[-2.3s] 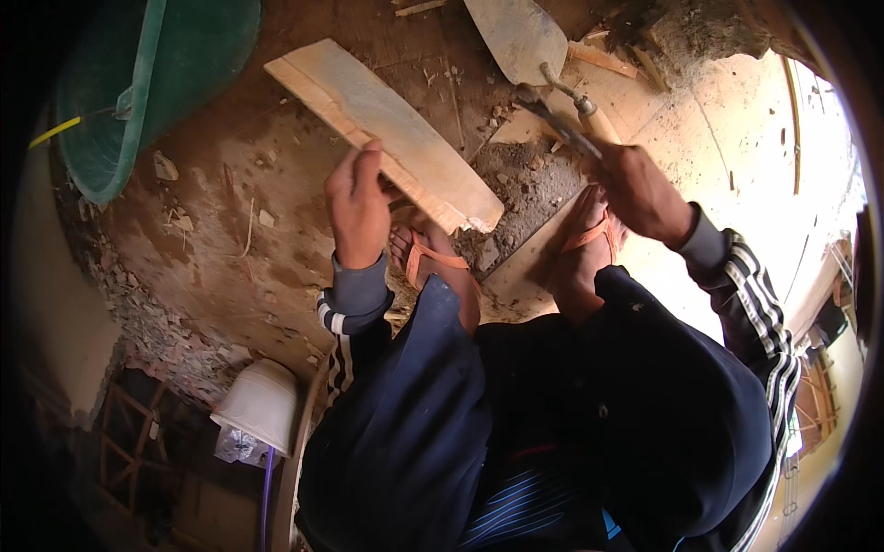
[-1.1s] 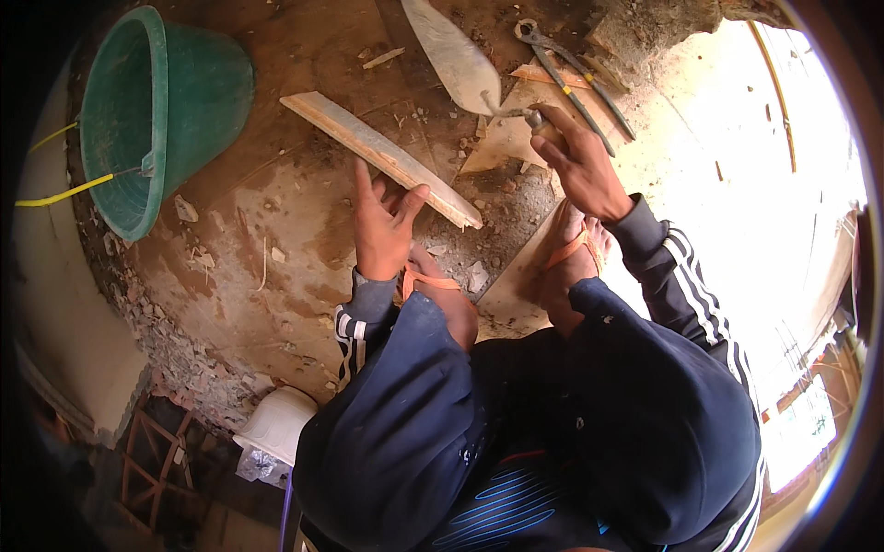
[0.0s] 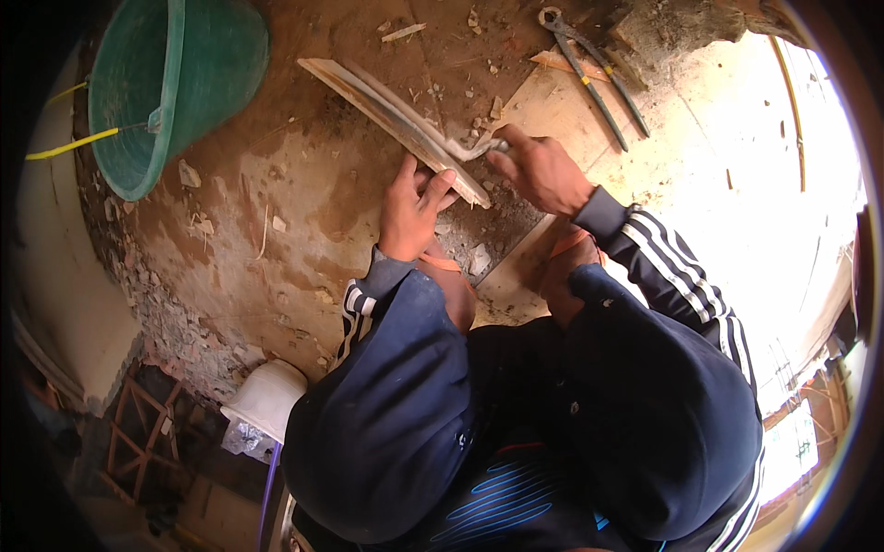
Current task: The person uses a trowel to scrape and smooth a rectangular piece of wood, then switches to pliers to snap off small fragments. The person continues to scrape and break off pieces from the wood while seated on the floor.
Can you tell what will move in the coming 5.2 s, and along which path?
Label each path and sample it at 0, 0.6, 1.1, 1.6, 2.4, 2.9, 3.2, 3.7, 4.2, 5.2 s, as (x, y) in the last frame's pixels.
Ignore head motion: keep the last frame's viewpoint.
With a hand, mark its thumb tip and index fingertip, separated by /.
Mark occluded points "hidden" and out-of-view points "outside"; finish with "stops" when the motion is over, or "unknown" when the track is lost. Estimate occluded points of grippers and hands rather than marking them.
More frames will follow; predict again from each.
long rectangular beige plank-like tile piece: (392, 128) (401, 124) (403, 123) (395, 123) (390, 129) (394, 115) (389, 102) (387, 101) (389, 100) (375, 110)
metal trowel with wooden handle: (421, 121) (426, 125) (421, 135) (396, 148) (427, 144) (423, 130) (459, 86) (488, 101) (422, 134) (402, 169)
left hand: (449, 171)/(432, 143) (453, 172)/(444, 150) (456, 171)/(450, 157) (449, 176)/(446, 163) (449, 174)/(440, 156) (458, 179)/(423, 135) (448, 162)/(406, 131) (446, 163)/(407, 135) (450, 162)/(409, 123) (427, 190)/(418, 167)
right hand: (485, 153)/(496, 139) (490, 166)/(489, 147) (482, 163)/(491, 143) (473, 170)/(485, 148) (495, 181)/(497, 164) (492, 169)/(496, 155) (507, 145)/(501, 140) (520, 169)/(515, 143) (491, 171)/(501, 152) (474, 185)/(497, 169)

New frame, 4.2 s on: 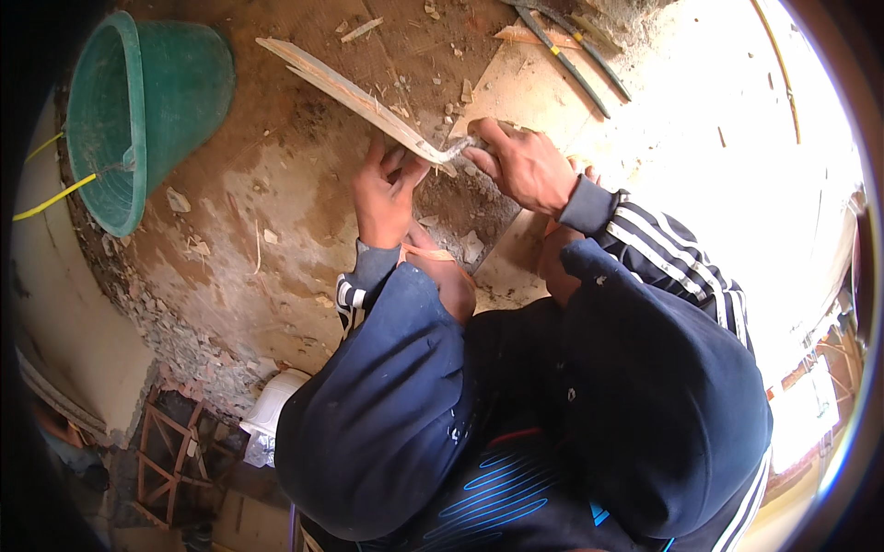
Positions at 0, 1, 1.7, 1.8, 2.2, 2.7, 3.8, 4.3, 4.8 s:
long rectangular beige plank-like tile piece: (358, 99) (347, 111) (345, 112) (346, 111) (351, 115) (365, 117) (211, 114) (261, 110) (297, 107)
metal trowel with wooden handle: (394, 128) (379, 166) (475, 68) (467, 82) (477, 76) (489, 76) (489, 74) (327, 8) (341, 46)
left hand: (426, 152)/(382, 119) (408, 184)/(397, 162) (384, 166)/(370, 153) (382, 165)/(367, 152) (385, 165)/(368, 156) (299, 103)/(262, 102) (231, 125)/(162, 99) (335, 125)/(194, 70) (381, 120)/(233, 70)
right hand: (469, 155)/(477, 135) (453, 173)/(477, 153) (509, 141)/(522, 145) (506, 159)/(519, 150) (521, 163)/(533, 132) (544, 157)/(549, 126) (550, 145)/(555, 118) (503, 150)/(454, 95) (482, 177)/(447, 113)

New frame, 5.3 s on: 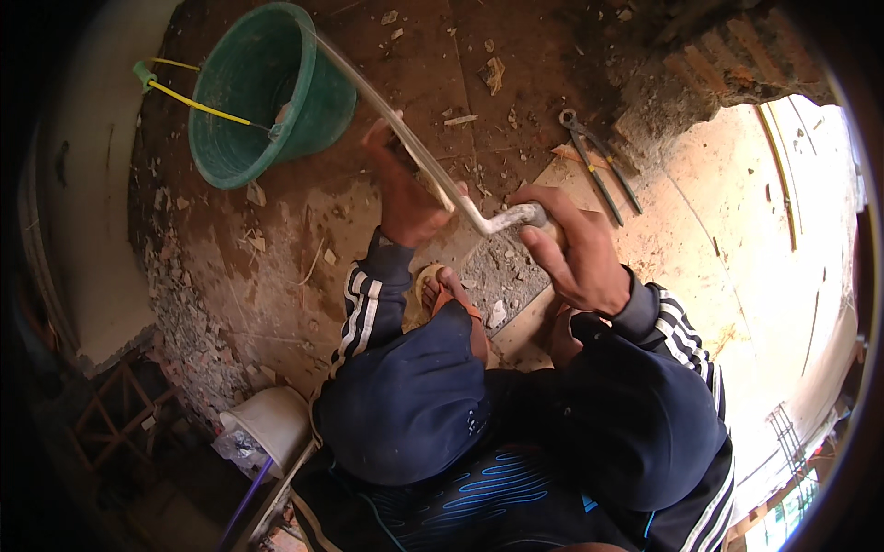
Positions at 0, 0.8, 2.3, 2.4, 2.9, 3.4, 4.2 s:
long rectangular beige plank-like tile piece: (421, 163) (422, 158) (449, 194) (446, 189) (451, 157) stops
metal trowel with wooden handle: (421, 155) (472, 132) (523, 206) (530, 206) (475, 202) (499, 180) (475, 189)
left hand: (460, 185)/(399, 120) (462, 182)/(399, 120) (455, 173)/(419, 158) (470, 214)/(434, 187) (475, 231)/(451, 189) (489, 238)/(467, 202) (491, 235)/(463, 195)
right hand: (535, 234)/(526, 193) (541, 238)/(534, 197) (562, 267)/(562, 251) (562, 266)/(565, 249) (521, 247)/(524, 231) (532, 234)/(527, 228) (522, 233)/(530, 232)

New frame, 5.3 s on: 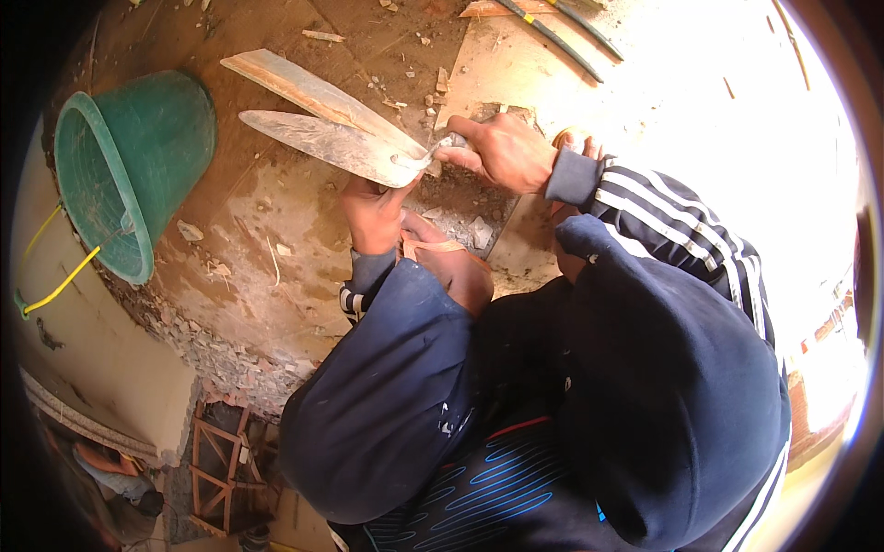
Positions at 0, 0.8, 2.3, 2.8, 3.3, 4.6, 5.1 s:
long rectangular beige plank-like tile piece: (329, 105) (347, 81) (348, 77) (341, 72) (334, 76) (349, 65) (340, 74)
metal trowel with wooden handle: (359, 152) (461, 48) (375, 93) (378, 99) (364, 119) (374, 88) (376, 100)
left hand: (419, 171)/(401, 151) (415, 164)/(381, 128) (408, 140)/(395, 120) (411, 136)/(400, 118) (408, 150)/(401, 132) (414, 133)/(406, 116) (413, 139)/(409, 122)
right hand: (441, 157)/(458, 139) (509, 59)/(510, 49) (467, 116)/(478, 117) (456, 128)/(474, 134) (448, 141)/(474, 128) (446, 122)/(468, 122) (439, 126)/(451, 138)

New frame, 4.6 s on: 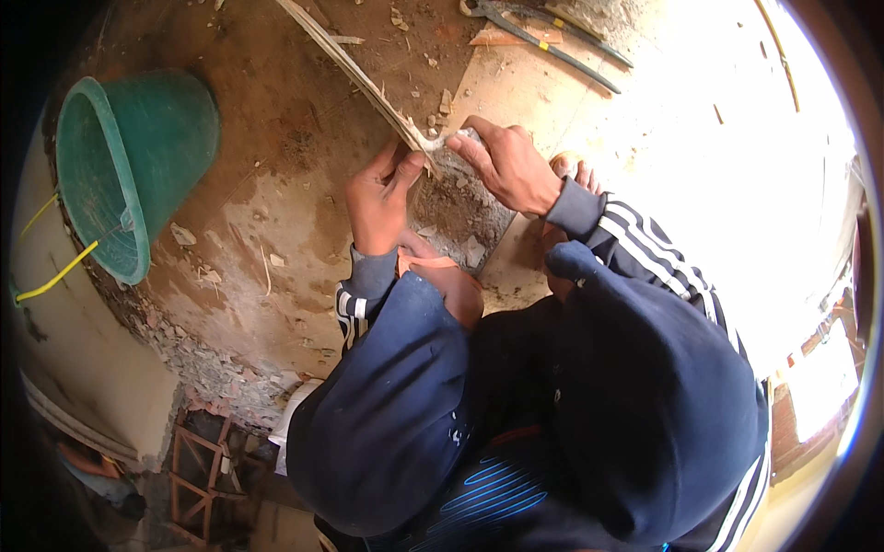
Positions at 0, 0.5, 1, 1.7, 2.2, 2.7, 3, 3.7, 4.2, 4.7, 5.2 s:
long rectangular beige plank-like tile piece: (356, 80) (348, 88) (331, 91) (345, 97) (346, 103) (306, 133) (295, 141) (301, 163) (315, 169) (283, 194) (325, 149)
metal trowel with wooden handle: (380, 105) (381, 116) (358, 144) (371, 127) (370, 138) (357, 168) (358, 176) (368, 202) (383, 210) (448, 73) (402, 157)
left hand: (416, 151)/(408, 134) (414, 157)/(410, 140) (408, 170)/(408, 164) (248, 49)/(262, 45) (249, 60)/(256, 53) (153, 117)/(172, 110) (132, 159)/(150, 149) (129, 178)/(144, 166) (128, 200)/(163, 184) (135, 315)/(163, 276) (170, 139)/(198, 137)
right hand: (449, 143)/(467, 143) (441, 146)/(451, 158) (427, 163)/(445, 139) (433, 151)/(446, 138) (435, 163)/(460, 142) (441, 183)/(454, 153) (447, 188)/(466, 160) (459, 208)/(476, 167) (480, 216)/(504, 181) (542, 149)/(553, 153) (498, 183)/(502, 191)

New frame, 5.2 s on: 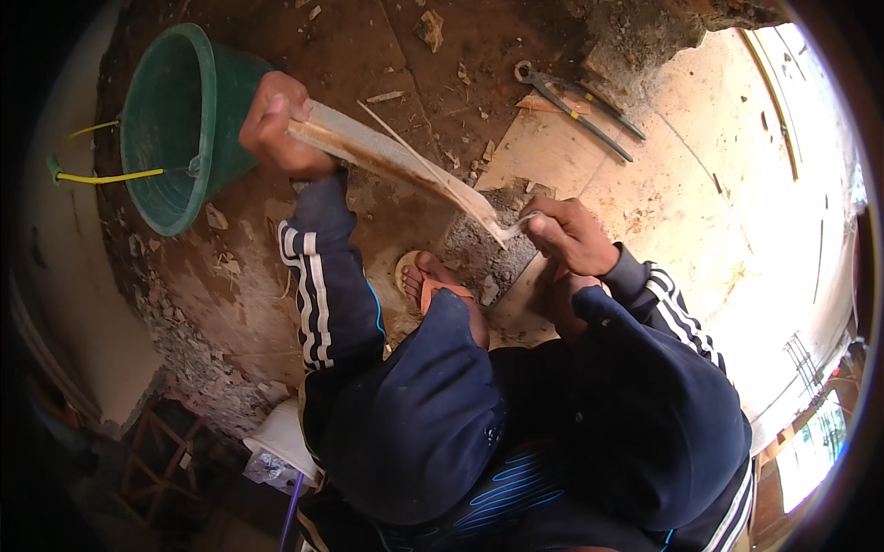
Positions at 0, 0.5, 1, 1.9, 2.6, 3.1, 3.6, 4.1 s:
long rectangular beige plank-like tile piece: (398, 160) (395, 188) (399, 204) (424, 175) (433, 183) stops
metal trowel with wooden handle: (449, 188) (446, 146) (488, 121) (493, 168) (449, 175) (463, 142) (488, 125) (517, 145)
left hand: (274, 106)/(292, 117) (254, 133)/(284, 144) (255, 185)/(286, 186) (356, 103)/(327, 95) (347, 117)/(353, 103) (347, 118)/(355, 103) (350, 115)/(358, 100) (353, 113)/(359, 100)
right hand: (526, 221)/(526, 232) (474, 241)/(483, 206) (493, 200)/(506, 185) (530, 223)/(519, 204) (495, 189)/(500, 198) (508, 179)/(507, 190) (517, 171)/(515, 178) (520, 186)/(512, 196)

